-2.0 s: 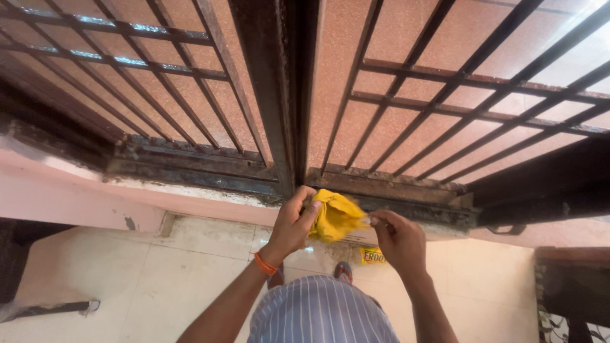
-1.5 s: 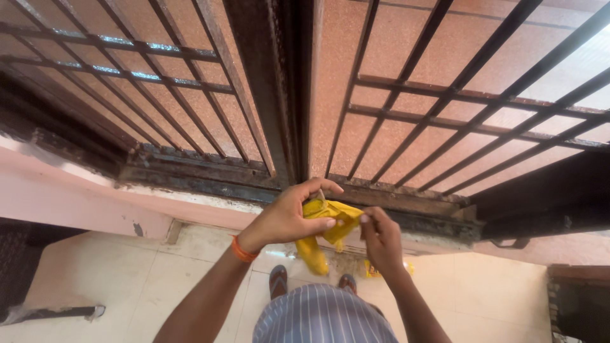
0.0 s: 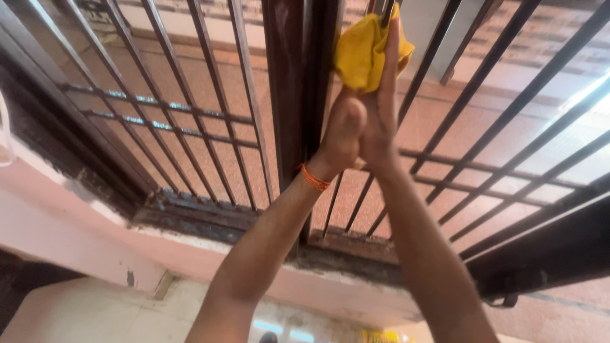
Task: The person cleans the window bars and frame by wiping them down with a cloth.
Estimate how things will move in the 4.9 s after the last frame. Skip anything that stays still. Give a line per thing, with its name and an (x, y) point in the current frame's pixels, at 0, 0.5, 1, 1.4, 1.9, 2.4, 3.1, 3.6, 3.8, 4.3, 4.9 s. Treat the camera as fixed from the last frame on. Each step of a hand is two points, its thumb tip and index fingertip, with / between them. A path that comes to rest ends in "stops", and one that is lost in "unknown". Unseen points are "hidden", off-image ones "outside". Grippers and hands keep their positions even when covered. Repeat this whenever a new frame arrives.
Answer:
yellow cloth: (367, 52) (349, 118) (359, 131) (358, 150) (360, 153) (352, 173) (341, 157) (343, 158) (338, 163) (339, 176) (330, 186)
left hand: (353, 112)/(365, 61) (323, 153)/(352, 121) (327, 159)/(361, 152) (322, 191)/(347, 164) (333, 200)/(350, 179) (344, 216)/(342, 182) (313, 179)/(346, 176) (323, 185)/(354, 186) (321, 197)/(348, 163) (314, 221)/(341, 182) (325, 212)/(340, 197)
right hand: (357, 82)/(397, 38) (342, 133)/(372, 96) (331, 148)/(361, 100) (322, 190)/(324, 138) (322, 196)/(324, 144) (318, 212)/(346, 158) (324, 167)/(358, 123) (339, 182)/(364, 131) (345, 196)/(366, 139) (335, 216)/(348, 161) (334, 208)/(344, 176)

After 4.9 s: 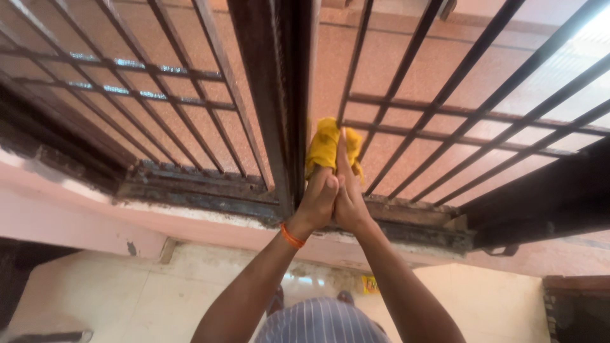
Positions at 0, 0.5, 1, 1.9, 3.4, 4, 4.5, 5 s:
yellow cloth: (331, 146) (335, 138) (339, 131) (341, 154) (349, 175) (346, 173) (330, 185) (301, 185)
left hand: (328, 178)/(341, 155) (364, 175)/(349, 135) (364, 169)/(354, 160) (354, 177)/(348, 160) (362, 183)/(352, 180) (366, 182)/(359, 181) (359, 198)/(348, 194) (318, 185)/(322, 192)
right hand: (339, 173)/(346, 133) (331, 166)/(355, 128) (336, 163)/(359, 126) (342, 173)/(333, 162) (338, 209)/(340, 184) (344, 201)/(350, 172) (334, 212)/(342, 179) (298, 193)/(302, 177)

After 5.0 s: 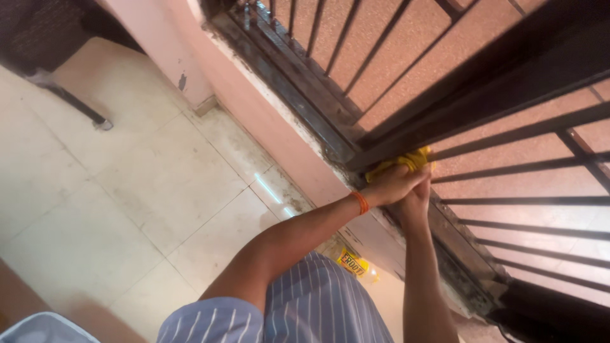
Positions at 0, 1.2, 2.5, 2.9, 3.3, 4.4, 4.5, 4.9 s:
yellow cloth: (405, 162) (347, 96) (360, 139) (361, 137) (413, 98) (410, 71) (447, 26) (430, 62)
left hand: (426, 175)/(415, 179) (340, 108)/(350, 95) (347, 133)/(360, 127) (355, 133)/(359, 138) (394, 102)/(405, 94) (411, 71)/(411, 65) (442, 35)/(446, 24) (425, 60)/(425, 62)
right hand: (402, 170)/(412, 155) (334, 127)/(385, 107) (352, 172)/(381, 136) (350, 163)/(385, 131) (394, 114)/(428, 97) (417, 80)/(448, 59) (448, 48)/(499, 17) (424, 75)/(465, 50)

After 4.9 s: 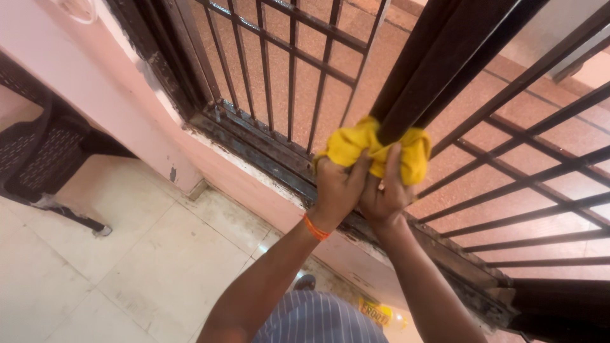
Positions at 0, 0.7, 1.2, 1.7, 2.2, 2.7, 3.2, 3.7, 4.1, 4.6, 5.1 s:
yellow cloth: (375, 150) (366, 149) (332, 169) (346, 85) (340, 117) (337, 156) (348, 155) (346, 172) (346, 179) (356, 165) (341, 182)
left hand: (371, 149)/(373, 148) (363, 151)/(365, 151) (328, 155)/(329, 161) (341, 119)/(353, 103) (337, 145)/(344, 151) (337, 161)/(347, 159) (349, 177)/(354, 173) (345, 187)/(351, 177) (346, 192)/(352, 193) (346, 193)/(357, 174) (342, 195)/(351, 191)
right hand: (372, 159)/(395, 141) (368, 160)/(392, 142) (325, 202)/(338, 179) (356, 110)/(378, 83) (343, 146)/(366, 113) (343, 159)/(353, 148) (343, 163)/(366, 146) (356, 174)/(348, 162) (335, 188)/(360, 174) (339, 190)/(367, 168) (333, 195)/(353, 183)

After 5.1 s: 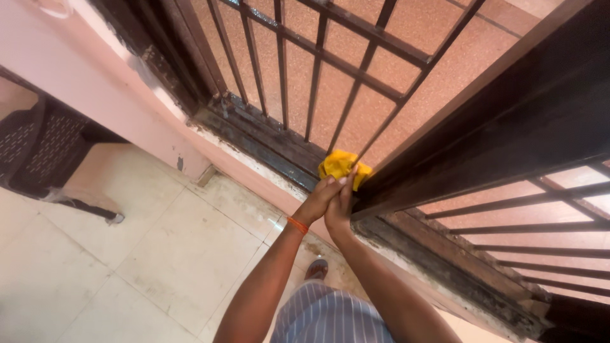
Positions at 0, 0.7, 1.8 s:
yellow cloth: (343, 167) (330, 168) (327, 169)
left hand: (344, 182)/(354, 176) (326, 180)/(322, 169) (330, 187)/(314, 162)
right hand: (334, 180)/(356, 166) (311, 183)/(316, 160) (302, 215)/(305, 178)

